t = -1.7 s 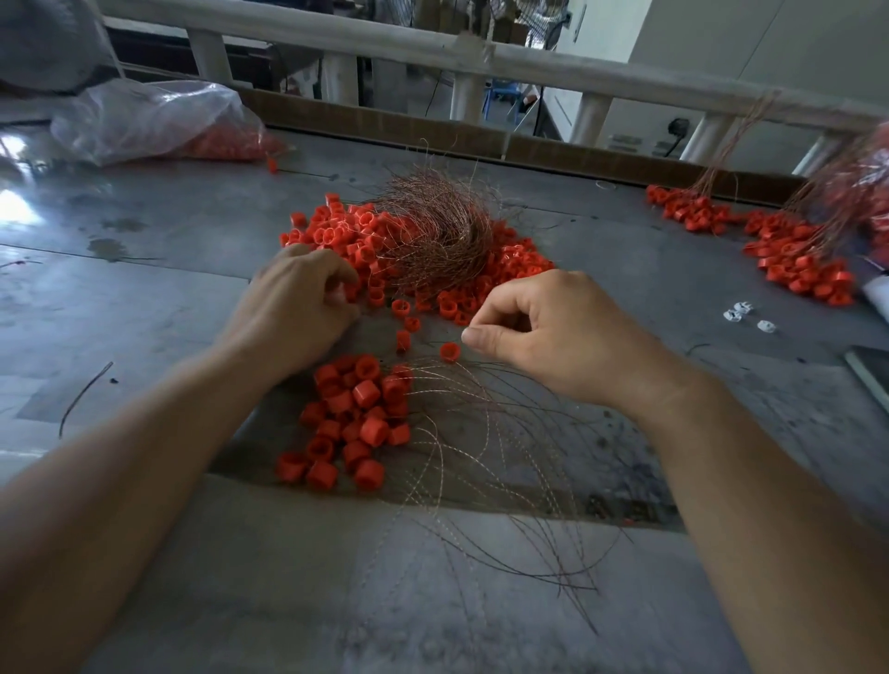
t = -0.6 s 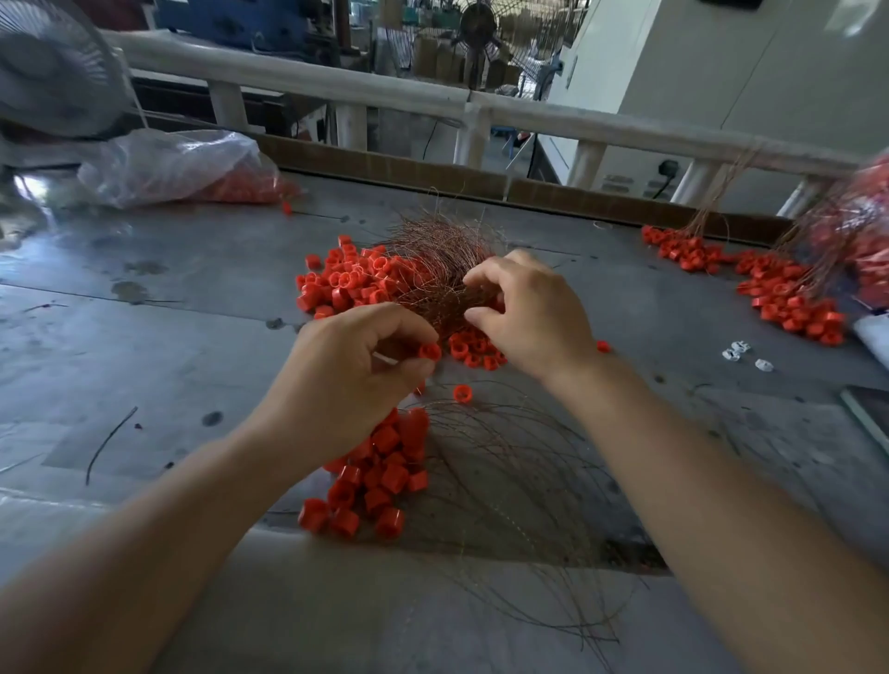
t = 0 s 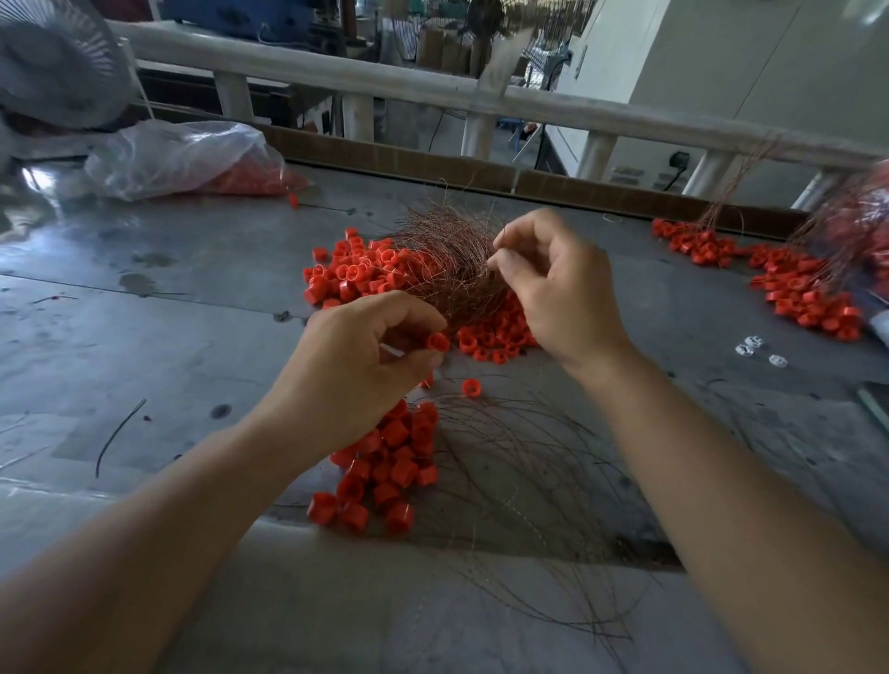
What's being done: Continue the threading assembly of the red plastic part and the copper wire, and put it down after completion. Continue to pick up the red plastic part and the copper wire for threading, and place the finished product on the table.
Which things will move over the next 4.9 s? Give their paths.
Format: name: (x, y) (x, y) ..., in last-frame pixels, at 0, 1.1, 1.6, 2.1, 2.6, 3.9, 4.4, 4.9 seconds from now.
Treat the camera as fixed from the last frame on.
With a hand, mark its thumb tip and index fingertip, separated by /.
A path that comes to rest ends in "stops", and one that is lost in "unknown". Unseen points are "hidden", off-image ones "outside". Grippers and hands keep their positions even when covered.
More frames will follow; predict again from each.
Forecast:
red plastic cap: (438, 342) (434, 330) (420, 340) (414, 336) (442, 315) (440, 321) (435, 325) (448, 342)
thin copper wire: (486, 264) (465, 323) (466, 323) (436, 345) (467, 321) (466, 327) (460, 336) (514, 371)
left hand: (440, 356)/(458, 327) (447, 377)/(456, 319) (442, 384)/(450, 336) (447, 373)/(422, 322) (440, 378)/(453, 302) (424, 348)/(451, 307) (421, 355)/(454, 320) (433, 365)/(465, 335)
right hand: (496, 250)/(492, 248) (474, 318)/(471, 322) (473, 306)/(481, 319) (435, 342)/(440, 357) (464, 317)/(473, 334) (467, 319)/(474, 334) (454, 335)/(461, 352) (544, 305)/(544, 312)

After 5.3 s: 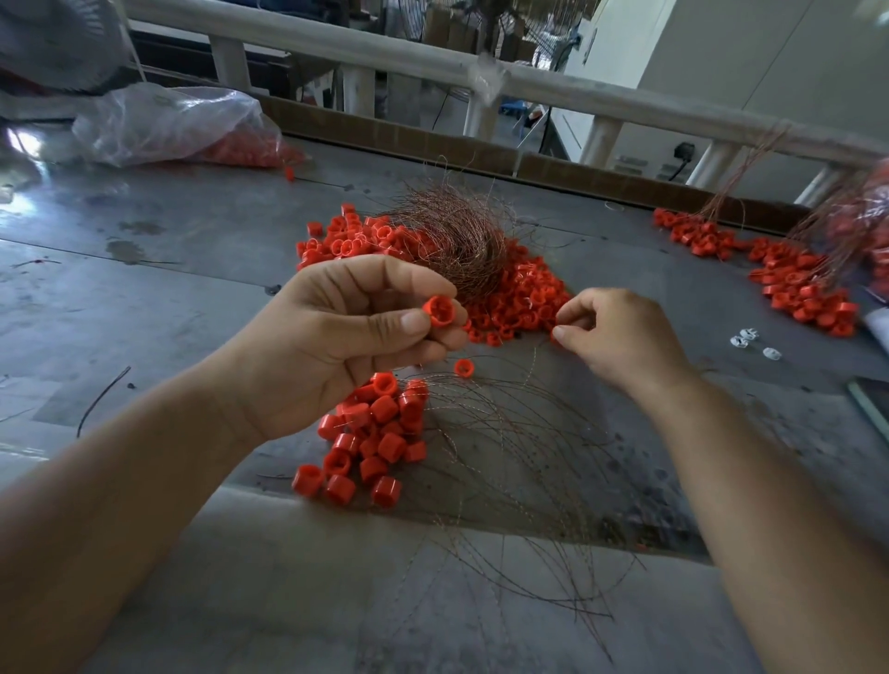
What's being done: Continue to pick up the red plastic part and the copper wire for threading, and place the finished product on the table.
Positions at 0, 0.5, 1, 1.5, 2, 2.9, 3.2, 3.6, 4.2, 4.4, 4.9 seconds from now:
red plastic cap: (439, 310) (439, 315) (436, 319) (430, 315) (426, 317) (433, 329) (431, 325) (439, 340) (422, 320) (416, 312) (400, 294)
thin copper wire: (507, 347) (507, 354) hidden hidden hidden hidden hidden hidden hidden hidden (423, 323)
small red plastic insert: hidden (553, 288) (488, 293) (458, 307) (436, 316) (437, 328) (438, 323) (442, 339) (424, 319) (418, 312) (403, 294)
left hand: (424, 334)/(457, 304) (424, 337)/(456, 307) (421, 340)/(457, 313) (421, 336)/(452, 305) (421, 339)/(446, 309) (425, 352)/(454, 324) (422, 345)/(454, 312) (442, 366)/(464, 306) (460, 373)/(467, 281) (460, 370)/(467, 278) (395, 277)/(430, 239)
right hand: (550, 322)/(551, 315) (549, 288)/(549, 284) (494, 299)/(472, 284) (461, 320)/(447, 283) (424, 333)/(422, 294) (426, 339)/(428, 310) (426, 335)/(429, 286) (411, 348)/(398, 317) (428, 353)/(421, 346) (425, 351)/(421, 345) (409, 339)/(419, 335)

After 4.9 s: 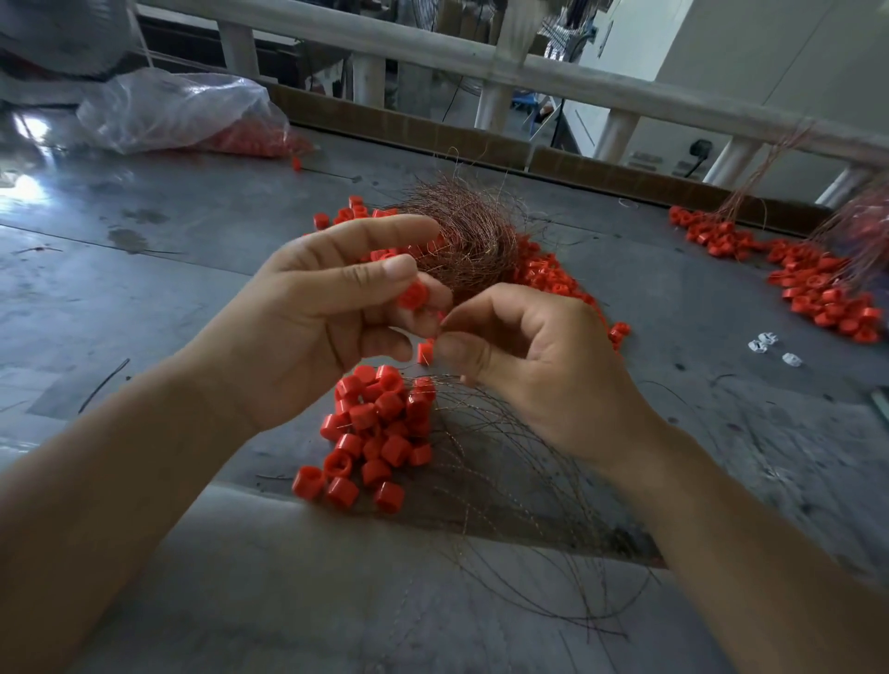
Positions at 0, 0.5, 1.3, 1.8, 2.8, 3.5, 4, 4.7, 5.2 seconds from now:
red plastic cap: (413, 295) (350, 287) hidden hidden hidden hidden hidden hidden hidden
thin copper wire: (436, 325) (434, 308) (478, 401) hidden hidden hidden hidden hidden hidden
small red plastic insert: (415, 295) (353, 287) hidden hidden hidden hidden hidden hidden hidden
red plastic cap: hidden hidden hidden (404, 271) (436, 318) (434, 320) (432, 319) (421, 309) (424, 308)
thin copper wire: hidden hidden hidden hidden hidden hidden (480, 288) (590, 222) (529, 265)
left hand: (408, 277)/(444, 237) (368, 285)/(410, 226) (337, 299)/(338, 267) (404, 280)/(411, 264) (440, 332)/(450, 315) (439, 334)/(450, 321) (436, 334)/(446, 320) (434, 342)/(442, 298) (433, 350)/(442, 298)
right hand: (420, 343)/(431, 338) (456, 317)/(466, 338) (467, 393)/(483, 398) (518, 319)/(530, 335) (468, 323)/(464, 257) (461, 324)/(459, 266) (482, 287)/(492, 283) (621, 197)/(620, 196) (531, 255)/(535, 266)

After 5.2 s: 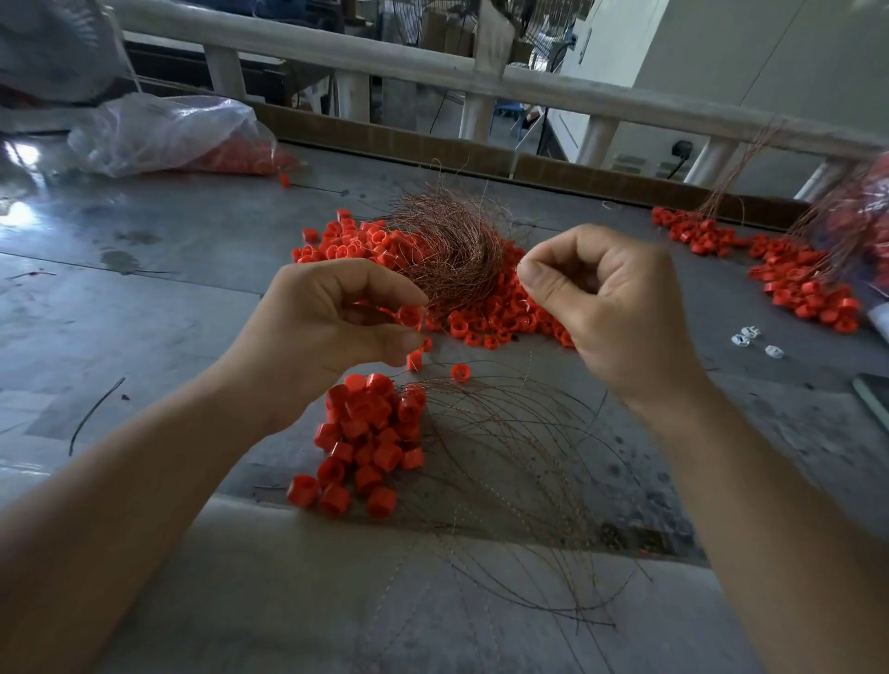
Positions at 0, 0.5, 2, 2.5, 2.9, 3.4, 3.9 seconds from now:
red plastic cap: (410, 315) (422, 320) (435, 314) (434, 320) (428, 309) (432, 320) (432, 327)
thin copper wire: (508, 270) (447, 324) (459, 321) (458, 327) (454, 319) (483, 331) (496, 363)
left hand: (420, 355)/(427, 305) (432, 361)/(443, 311) (427, 344)/(450, 297) (417, 346)/(453, 306) (413, 338)/(443, 301) (431, 344)/(449, 308) (431, 357)/(455, 313)
right hand: (510, 260)/(514, 271) (451, 321)/(451, 331) (457, 326)/(459, 336) (456, 328)/(452, 337) (441, 321)/(453, 341) (486, 310)/(503, 333) (535, 313)/(527, 290)

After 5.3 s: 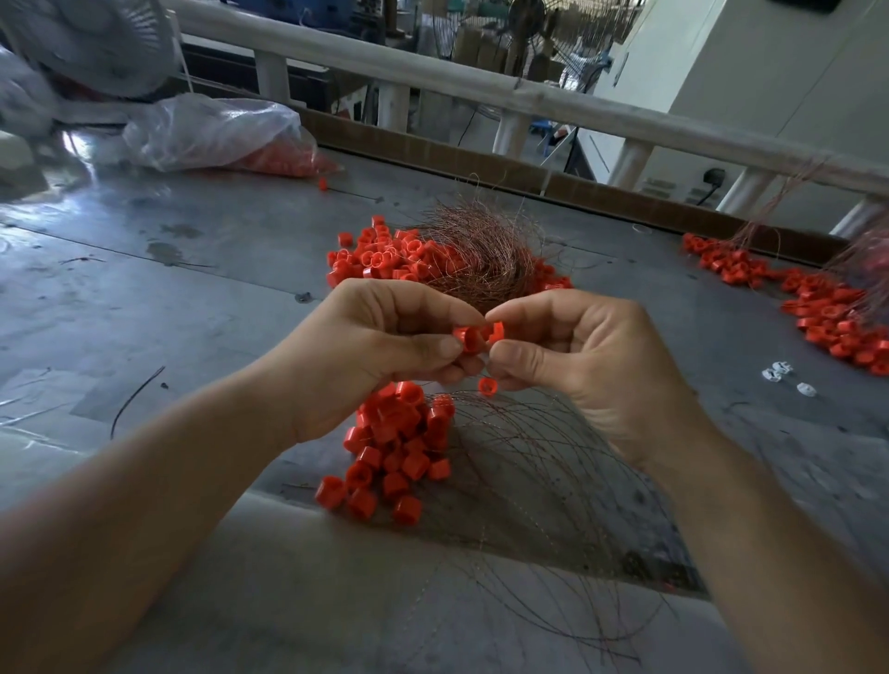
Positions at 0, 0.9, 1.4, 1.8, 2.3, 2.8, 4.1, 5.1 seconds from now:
red plastic cap: (468, 339) (475, 346) (477, 350) (479, 352) (479, 353) (479, 362) hidden (421, 301)
small red plastic insert: (496, 332) (485, 344) (486, 349) (487, 351) (486, 351) (481, 361) hidden (425, 301)
left hand: (469, 361)/(495, 332) (473, 368)/(498, 345) (472, 372)/(491, 346) (475, 373)/(498, 355) (472, 370)/(502, 358) (461, 379)/(491, 312) (484, 361)/(501, 283) (423, 321)/(467, 263)
right hand: (492, 361)/(485, 325) (461, 365)/(468, 332) (465, 369)/(472, 337) (469, 367)/(473, 324) (466, 366)/(476, 340) (452, 380)/(450, 358) (442, 370)/(451, 340) (485, 332)/(480, 330)

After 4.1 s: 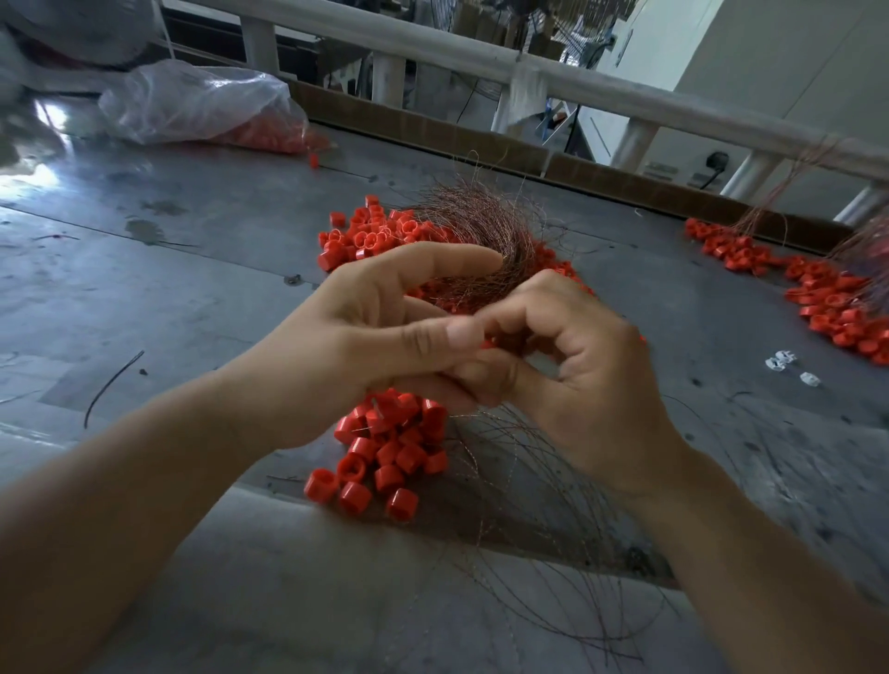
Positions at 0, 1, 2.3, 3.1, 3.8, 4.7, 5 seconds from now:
red plastic cap: hidden hidden (388, 307) (458, 306) (457, 312) (457, 317) (456, 320)
left hand: (490, 349)/(507, 264) (422, 303)/(471, 240) (386, 301)/(393, 279) (460, 328)/(473, 296) (465, 334)/(475, 305) (462, 338)/(477, 310) (462, 342)/(474, 311)
right hand: (442, 358)/(453, 326) (489, 316)/(483, 315) (549, 301)/(552, 322) (544, 299)/(541, 295) (481, 277)/(481, 274) (505, 248)/(494, 233) (505, 256)/(498, 226)

